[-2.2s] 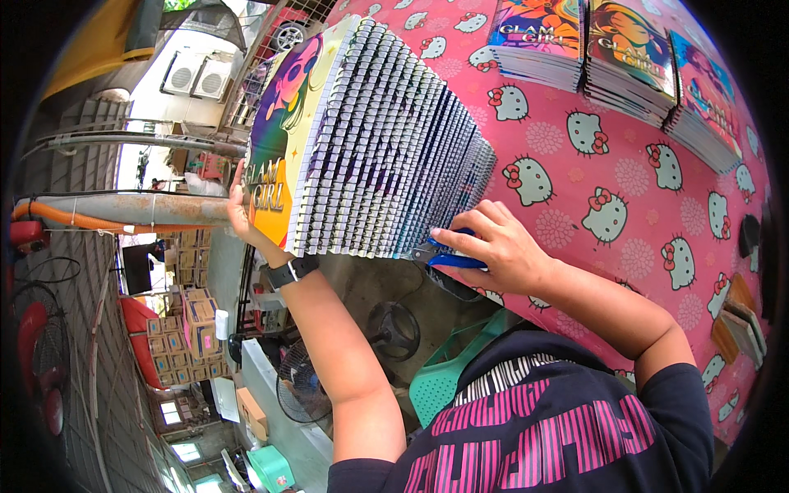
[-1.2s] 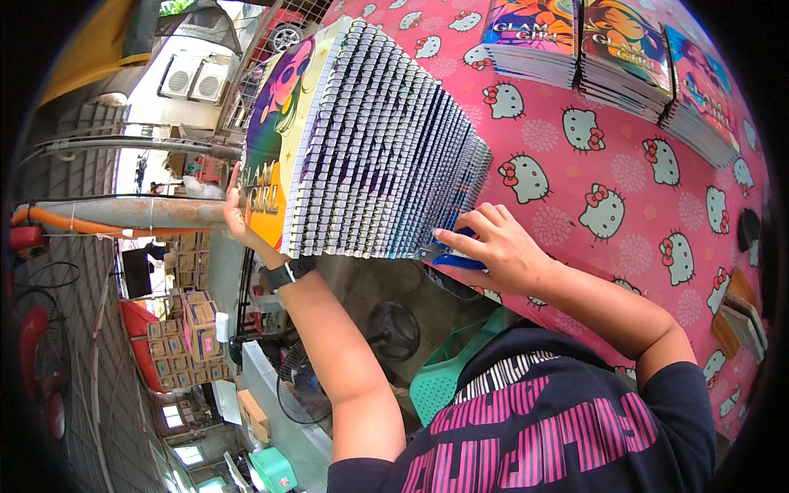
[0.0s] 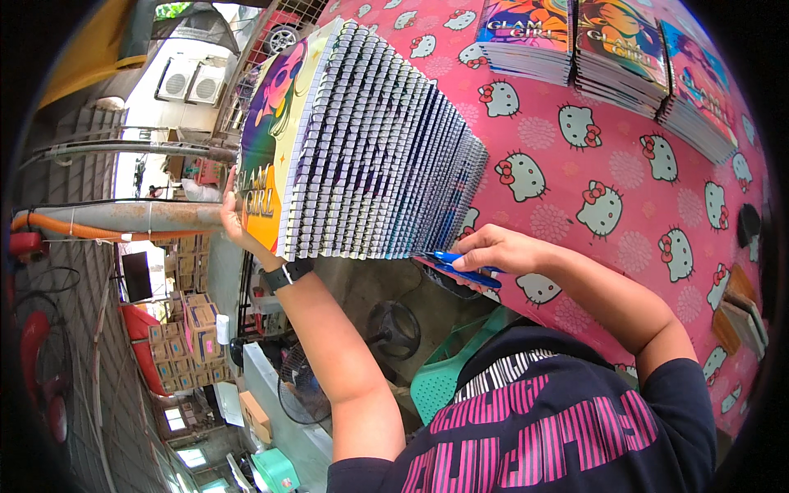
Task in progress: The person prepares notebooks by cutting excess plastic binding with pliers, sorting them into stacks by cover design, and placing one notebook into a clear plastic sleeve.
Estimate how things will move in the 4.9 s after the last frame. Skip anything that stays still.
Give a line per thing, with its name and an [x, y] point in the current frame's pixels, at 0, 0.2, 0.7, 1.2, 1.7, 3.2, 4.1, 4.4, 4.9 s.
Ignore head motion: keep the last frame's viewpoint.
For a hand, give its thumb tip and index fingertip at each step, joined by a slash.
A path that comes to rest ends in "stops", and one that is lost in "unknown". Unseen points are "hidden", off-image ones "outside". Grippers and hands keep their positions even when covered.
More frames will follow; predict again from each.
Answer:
blue-handled cutting pliers: [454, 265] [450, 255] [450, 263] [457, 265] [458, 266] [460, 255] [459, 260] [464, 257] [472, 266]
right hand: [460, 274]/[446, 263] [460, 272]/[445, 240] [457, 274]/[448, 265] [461, 272]/[447, 249] [459, 274]/[452, 266] [475, 272]/[456, 241] [469, 272]/[464, 261] [479, 272]/[459, 241] [467, 266]/[465, 265]

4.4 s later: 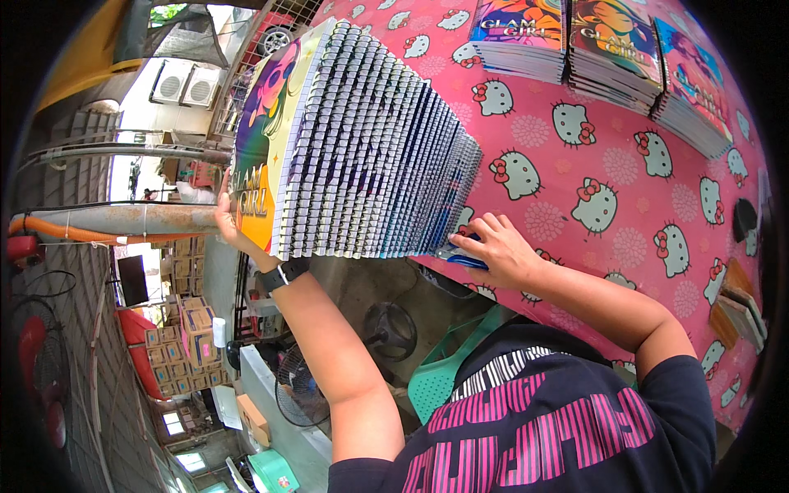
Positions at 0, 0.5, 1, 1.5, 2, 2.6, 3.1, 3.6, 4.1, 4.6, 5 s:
right hand: [474, 270]/[454, 239] [462, 265]/[460, 264] [474, 269]/[463, 245] [480, 270]/[462, 241] [477, 272]/[468, 246] [465, 265]/[464, 256] [464, 262]/[467, 258] [471, 266]/[465, 247] [473, 266]/[468, 244] [467, 260]/[459, 240] [469, 263]/[468, 247]

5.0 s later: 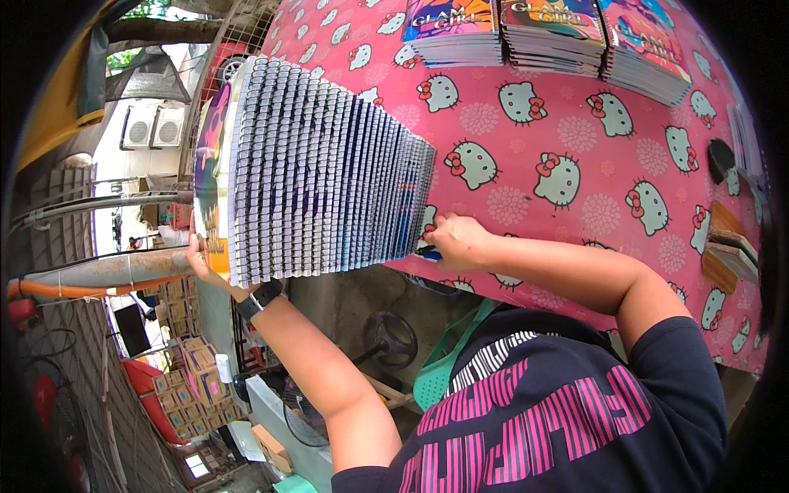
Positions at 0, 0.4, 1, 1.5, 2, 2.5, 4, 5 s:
blue-handled cutting pliers: [428, 253] [424, 252] [513, 207] [497, 228] stops
stack of yellow-cover notebooks: [259, 173] [259, 173] [259, 173] [259, 162] [271, 152] [296, 165] [551, 142] [547, 113]
left hand: [193, 238]/[199, 204] [192, 239]/[197, 208] [201, 227]/[203, 199] [196, 230]/[224, 193] [205, 218]/[244, 184] [229, 229]/[260, 205] [509, 111]/[532, 119] [492, 74]/[519, 83]
right hand: [442, 260]/[440, 245] [441, 261]/[441, 246] [491, 222]/[483, 183] [363, 194]/[357, 183] [381, 137]/[376, 175] [310, 153]/[371, 92] [608, 164]/[596, 130] [589, 126]/[590, 114]

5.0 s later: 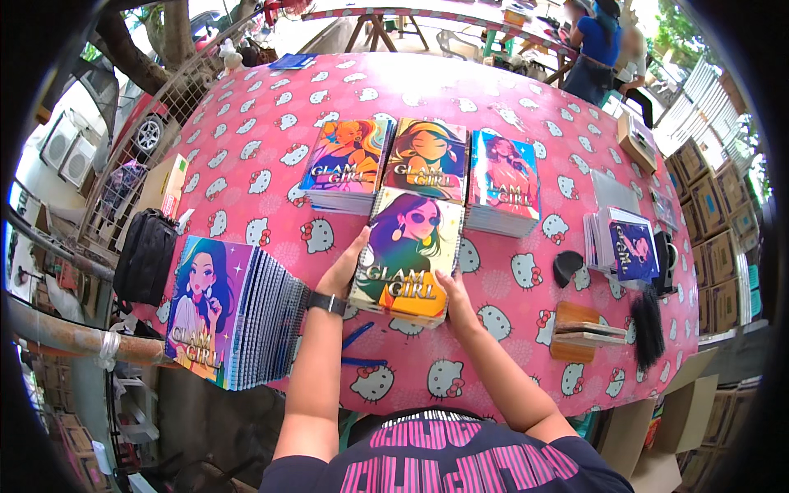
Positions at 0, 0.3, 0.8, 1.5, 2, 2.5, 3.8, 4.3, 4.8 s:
stack of yellow-cover notebooks: [408, 256] [405, 259] [402, 258] [397, 260] [405, 264] [408, 263] [431, 240] [415, 257] [415, 257]
single yellow-cover spiral notebook: hidden hidden hidden [465, 287] [407, 257] [408, 260] [434, 224] [415, 251] [415, 251]
left hand: [367, 228]/[388, 233] [369, 238]/[385, 242] [370, 249]/[380, 254] [366, 257]/[375, 249] [363, 227]/[370, 213] [362, 251]/[384, 250] [308, 400]/[320, 372] [147, 367]/[151, 345] [190, 285]/[210, 289]
right hand: [439, 272]/[445, 256] [443, 264]/[445, 252] [470, 249]/[438, 254] [480, 273]/[488, 260] [447, 263]/[466, 244] [454, 271]/[446, 256] [470, 277]/[464, 271] [404, 332]/[388, 317] [290, 346]/[289, 333]

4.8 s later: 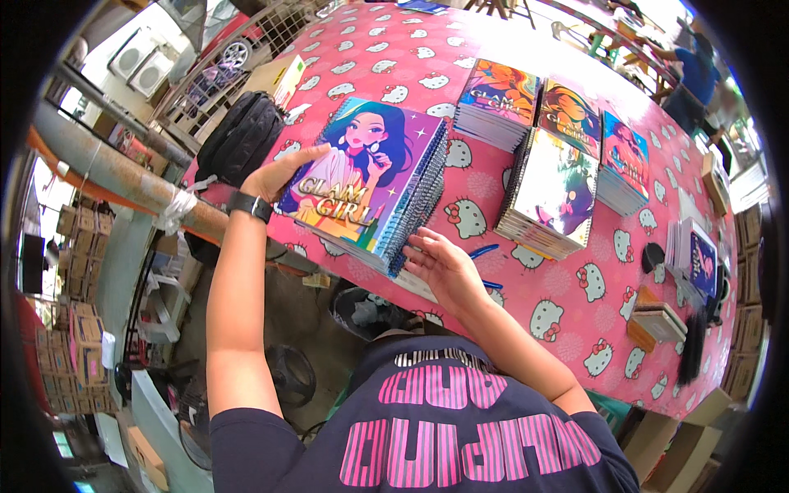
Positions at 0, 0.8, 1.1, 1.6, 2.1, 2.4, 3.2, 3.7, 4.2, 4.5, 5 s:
stack of purple-cover notebooks: [360, 176] [404, 193] [420, 196] [402, 180] [393, 55] [429, 82] [425, 73] stops
stack of blue-cover notebooks: [407, 232] [407, 232] [407, 232] [407, 232] [407, 232] [407, 232] [379, 209] [374, 201] [380, 198] [373, 203] [382, 206]
single blue-cover spiral notebook: hidden hidden hidden hidden hidden hidden hidden hidden [443, 232] [446, 170] [386, 204]
left hand: [329, 146]/[345, 161] [359, 160]/[380, 177] [363, 165]/[386, 173] [351, 165]/[379, 182] [366, 46]/[381, 53] [415, 72]/[421, 80] [347, 175]/[366, 181] [344, 190]/[352, 198] [349, 197]/[360, 200] [356, 195]/[363, 186] [360, 192]/[359, 162]
right hand: [428, 237]/[416, 231] [488, 210]/[472, 209] [459, 219]/[448, 207] [440, 204]/[479, 165] [413, 46]/[430, 49] [448, 91]/[467, 90] [431, 229]/[437, 234] [443, 202]/[420, 214] [445, 217]/[456, 208] [481, 172]/[493, 150] [420, 214]/[445, 186]

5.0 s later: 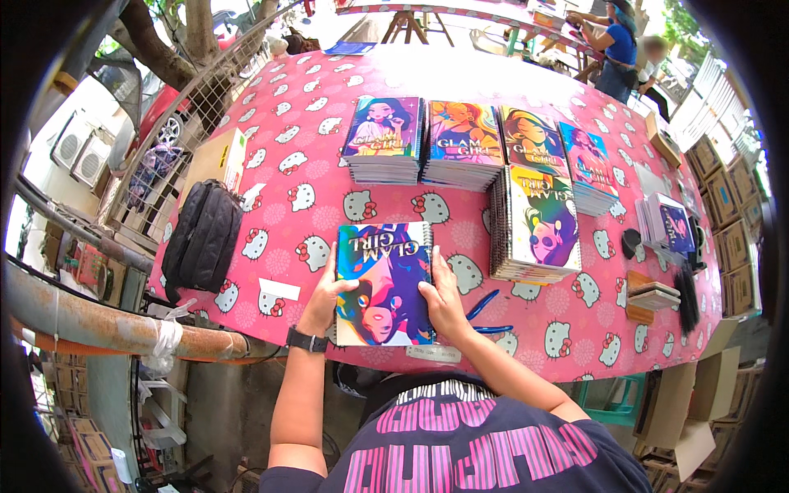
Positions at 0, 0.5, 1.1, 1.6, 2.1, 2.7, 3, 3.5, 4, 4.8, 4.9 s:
stack of yellow-cover notebooks: [539, 224] [539, 224] [539, 224] [539, 224] [539, 224] [539, 224] [538, 223] [470, 235] [454, 215] [446, 217] [446, 217]
stack of blue-cover notebooks: [383, 288] [400, 274] [443, 229] [451, 221] [367, 225] [365, 210] stops
single yellow-cover spiral notebook: [544, 218] [544, 218] [544, 218] [544, 218] [544, 218] [544, 218] [542, 219] [467, 234] [453, 209] [446, 212] [446, 212]
single blue-cover spiral notebook: [383, 283] [402, 268] [446, 223] [453, 216] [367, 221] [366, 204] stops
left hand: [355, 279]/[340, 242] [357, 261]/[377, 259] [404, 211]/[424, 215] [414, 208]/[428, 210] [320, 216]/[342, 221] [334, 189]/[325, 193] [453, 216]/[447, 199] [414, 255]/[431, 248] [394, 260]/[402, 246] [404, 294]/[394, 283] [443, 324]/[437, 305]
right hand: [420, 285]/[436, 248] [440, 279]/[441, 264] [487, 269]/[471, 260] [477, 258]/[475, 255] [383, 265]/[395, 255] [608, 236]/[603, 225] [572, 232]/[553, 231] [497, 249]/[492, 229] [493, 230]/[487, 220] [505, 251]/[509, 239] [535, 273]/[532, 265]

